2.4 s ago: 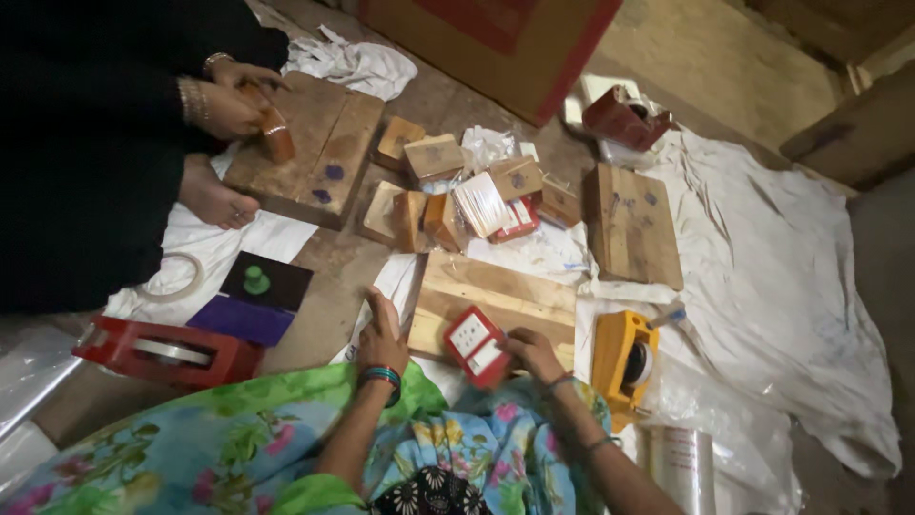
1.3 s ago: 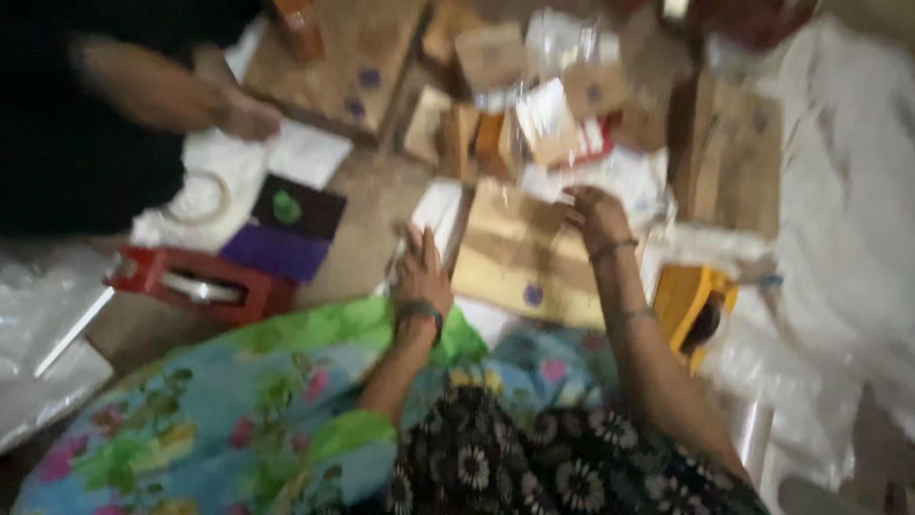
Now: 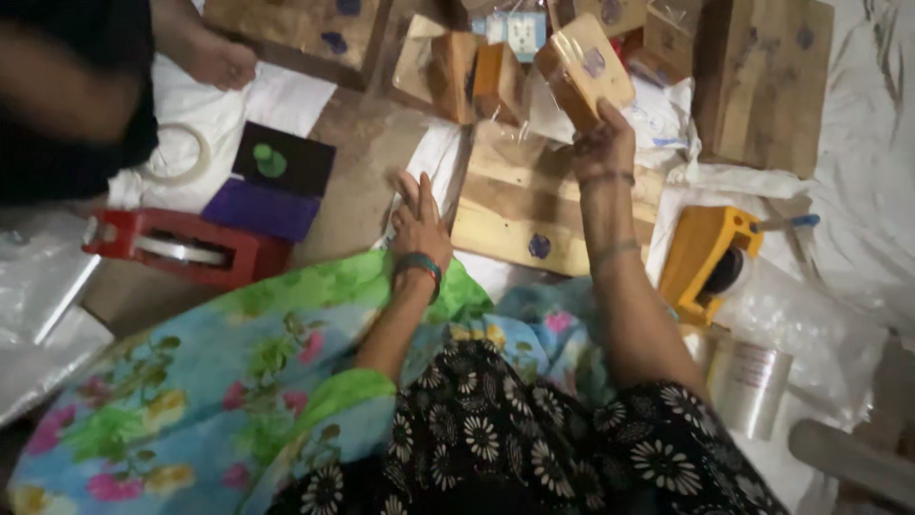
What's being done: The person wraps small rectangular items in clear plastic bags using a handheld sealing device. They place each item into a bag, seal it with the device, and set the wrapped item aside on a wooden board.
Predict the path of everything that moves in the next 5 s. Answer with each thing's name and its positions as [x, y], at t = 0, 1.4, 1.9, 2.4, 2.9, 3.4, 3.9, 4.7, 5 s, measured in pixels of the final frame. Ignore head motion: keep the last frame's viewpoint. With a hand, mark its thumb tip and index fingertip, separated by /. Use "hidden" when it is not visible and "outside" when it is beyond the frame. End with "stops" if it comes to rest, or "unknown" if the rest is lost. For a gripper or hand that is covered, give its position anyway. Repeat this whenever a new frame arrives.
orange-sided wooden box in clear plastic: [583, 72] [467, 276] [504, 238] [486, 238] [500, 258] [478, 252] [495, 216] [506, 212] [500, 208]
left hand: [443, 223]/[420, 174] [485, 214]/[487, 211] [458, 196]/[473, 195] [445, 186]/[456, 186] [460, 200]/[472, 204] [450, 190]/[465, 195] [470, 184]/[460, 159] [503, 223]/[494, 175] [484, 203]/[486, 201]
right hand: [602, 100]/[598, 118] [498, 251]/[484, 225] [542, 208]/[519, 203] [531, 213]/[510, 214] [534, 219]/[534, 233] [506, 230]/[515, 198] [509, 234]/[520, 186] [518, 233]/[528, 190] [512, 242]/[530, 197]

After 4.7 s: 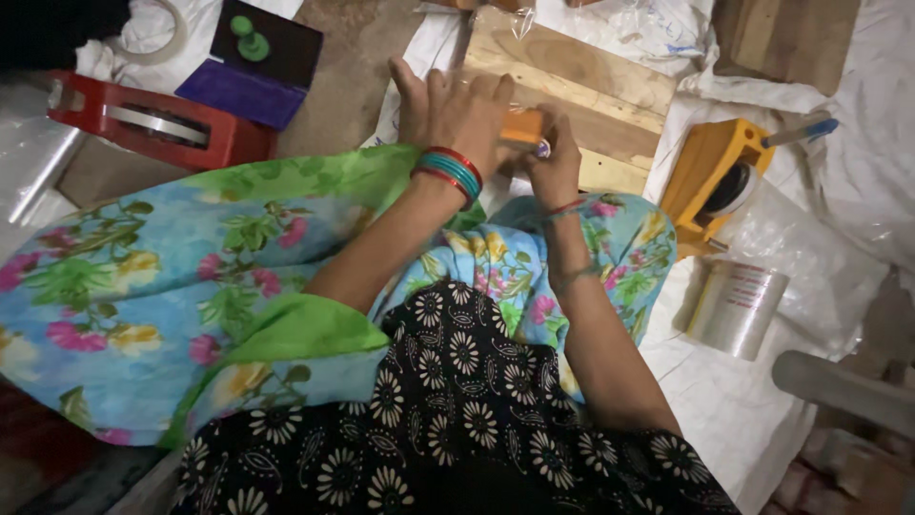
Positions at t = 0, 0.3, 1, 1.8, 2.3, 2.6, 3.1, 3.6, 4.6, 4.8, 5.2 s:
orange-sided wooden box in clear plastic: [515, 129] [510, 122] [514, 135] [493, 125] stops
left hand: [509, 141]/[505, 83] [491, 116]/[493, 115] [499, 73]/[510, 60] [456, 145]/[454, 110] [462, 182]/[485, 126] [480, 157]/[500, 122] [486, 132]/[496, 117] [487, 112]/[458, 84] [495, 140]/[501, 125] [503, 141]/[505, 130] [485, 134]/[491, 109]
right hand: [521, 158]/[538, 109] [514, 167]/[540, 117] [500, 173]/[491, 135] [510, 170]/[496, 127] [507, 171]/[495, 128] [504, 162]/[515, 125] [511, 132]/[518, 127] [519, 115]/[514, 97] [536, 171]/[528, 150] [527, 152]/[519, 104] [514, 142]/[502, 117]

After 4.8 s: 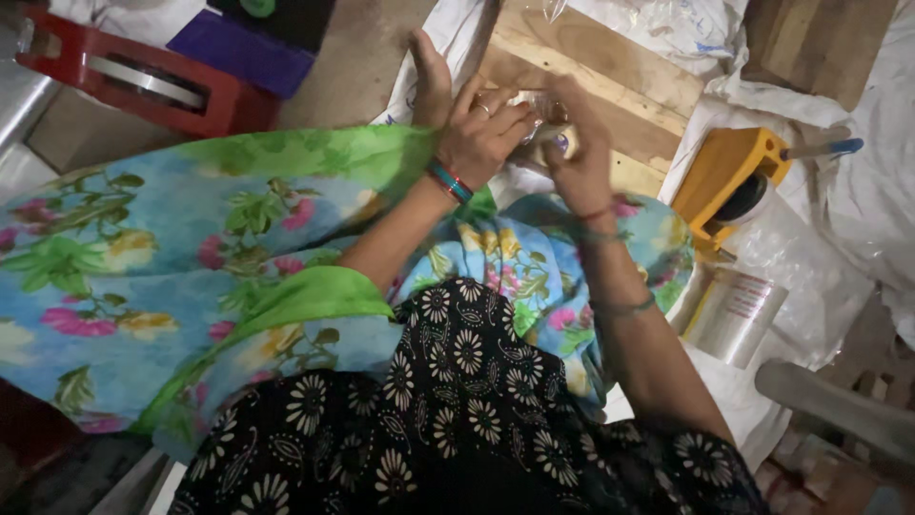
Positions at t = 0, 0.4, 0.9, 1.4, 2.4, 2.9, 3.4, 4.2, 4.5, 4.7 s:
left hand: [526, 127]/[530, 116] [509, 118]/[518, 92] [507, 111]/[495, 71] [485, 129]/[472, 87] [511, 110]/[509, 93] [511, 108]/[508, 80] [511, 132]/[522, 105] [510, 127]/[517, 103] [506, 113]/[515, 99] [505, 108]/[517, 100]
right hand: [552, 142]/[551, 90] [537, 129]/[529, 102] [525, 111]/[541, 76] [542, 142]/[551, 99] [541, 108]/[546, 87] [546, 117]/[542, 103] [552, 143]/[533, 112] [532, 135]/[529, 108] [529, 121]/[534, 99] [537, 110]/[535, 102]

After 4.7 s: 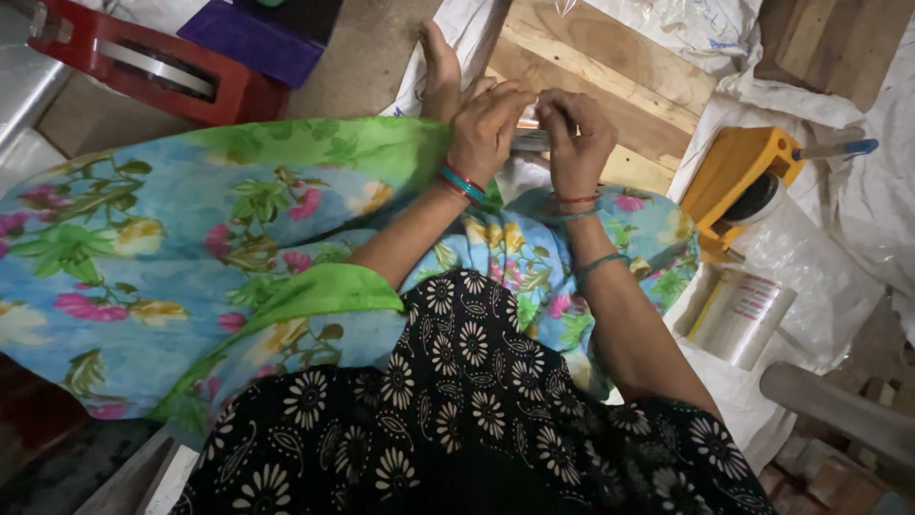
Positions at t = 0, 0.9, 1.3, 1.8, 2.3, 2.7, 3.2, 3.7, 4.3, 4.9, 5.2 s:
orange-sided wooden box in clear plastic: [530, 119] [532, 119] [537, 119] [543, 115] [538, 116] [548, 116] [532, 105] [526, 105] [564, 111] [562, 98] [556, 96]
left hand: [516, 106]/[528, 98] [515, 121]/[527, 94] [535, 133]/[538, 123] [534, 135]/[533, 126] [525, 130]/[526, 125] [529, 128]/[533, 123] [526, 131]/[525, 125] [531, 135]/[528, 127] [551, 130]/[558, 115] [556, 130]/[567, 120] [551, 125]/[582, 91]
right hand: [548, 108]/[546, 101] [564, 122]/[562, 123] [570, 131]/[565, 134] [790, 243]/[800, 238] [761, 247]/[757, 250] [711, 260]/[705, 258] [627, 117]/[619, 116] [554, 105]/[576, 104] [586, 164]/[608, 170] [590, 90]/[613, 96] [585, 84]/[608, 101]

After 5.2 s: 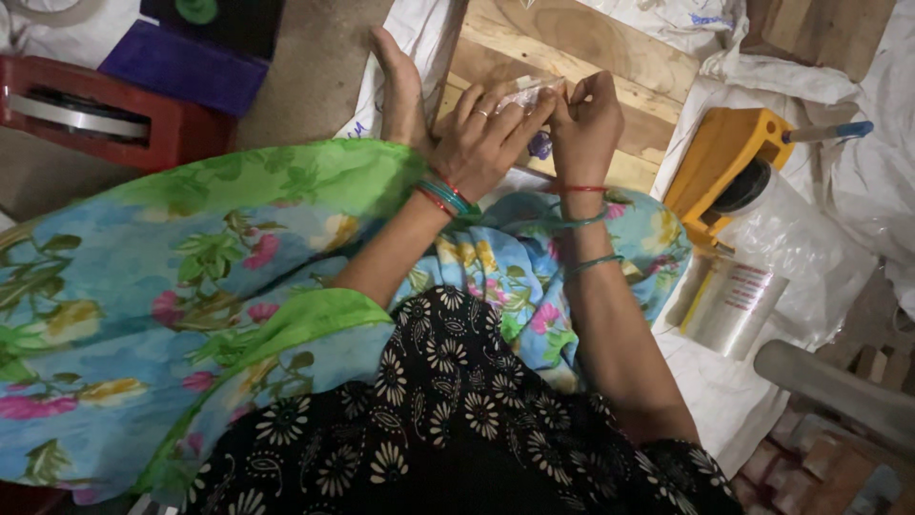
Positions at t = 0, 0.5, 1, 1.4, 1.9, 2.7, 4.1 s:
orange-sided wooden box in clear plastic: [525, 100] [530, 92] [529, 106] [516, 122] [511, 109] [509, 108] [522, 110]
left hand: [521, 131]/[550, 95] [518, 118]/[545, 90] [506, 143]/[520, 89] [498, 151]/[478, 71] [489, 133]/[454, 58] [476, 121]/[458, 60] [490, 146]/[507, 110]
right hand: [554, 84]/[579, 100] [536, 120]/[562, 126] [546, 141]/[562, 133] [759, 214]/[775, 212] [736, 237]/[735, 235] [640, 157]/[640, 152] [616, 216]/[623, 197]

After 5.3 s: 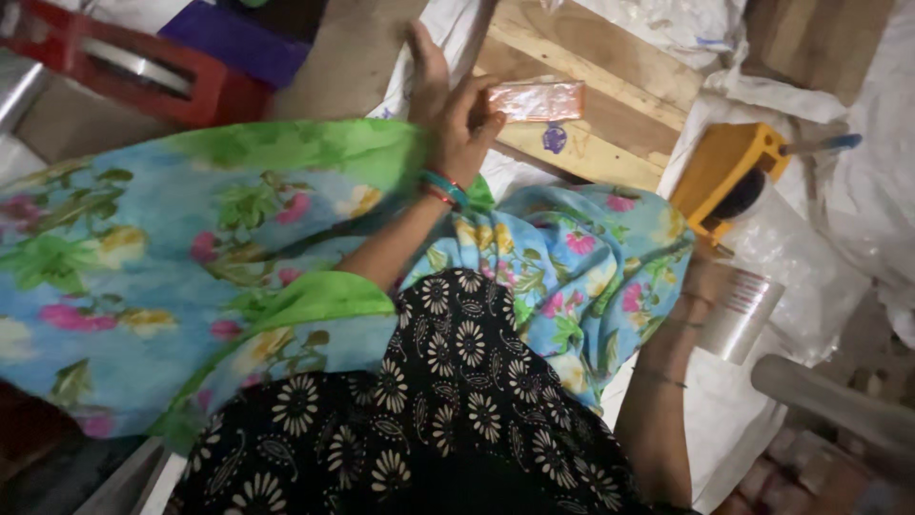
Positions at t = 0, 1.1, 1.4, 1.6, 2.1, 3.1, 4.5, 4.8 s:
orange-sided wooden box in clear plastic: [536, 102] [549, 100] [548, 96] [544, 93] [514, 116] [509, 109] [537, 107] [539, 104]
left hand: [503, 114]/[496, 81] [509, 121]/[519, 85] [508, 119]/[516, 87] [506, 122]/[484, 60] [506, 139]/[512, 63] [488, 63]/[465, 68] [511, 123]/[516, 103] [518, 122]/[527, 90]
right hand: [701, 245]/[689, 235] [523, 132]/[547, 135] [511, 130]/[528, 137] [509, 142]/[523, 140] [507, 150]/[538, 99] [501, 144]/[528, 102] [783, 237]/[790, 232] [752, 224]/[747, 224]

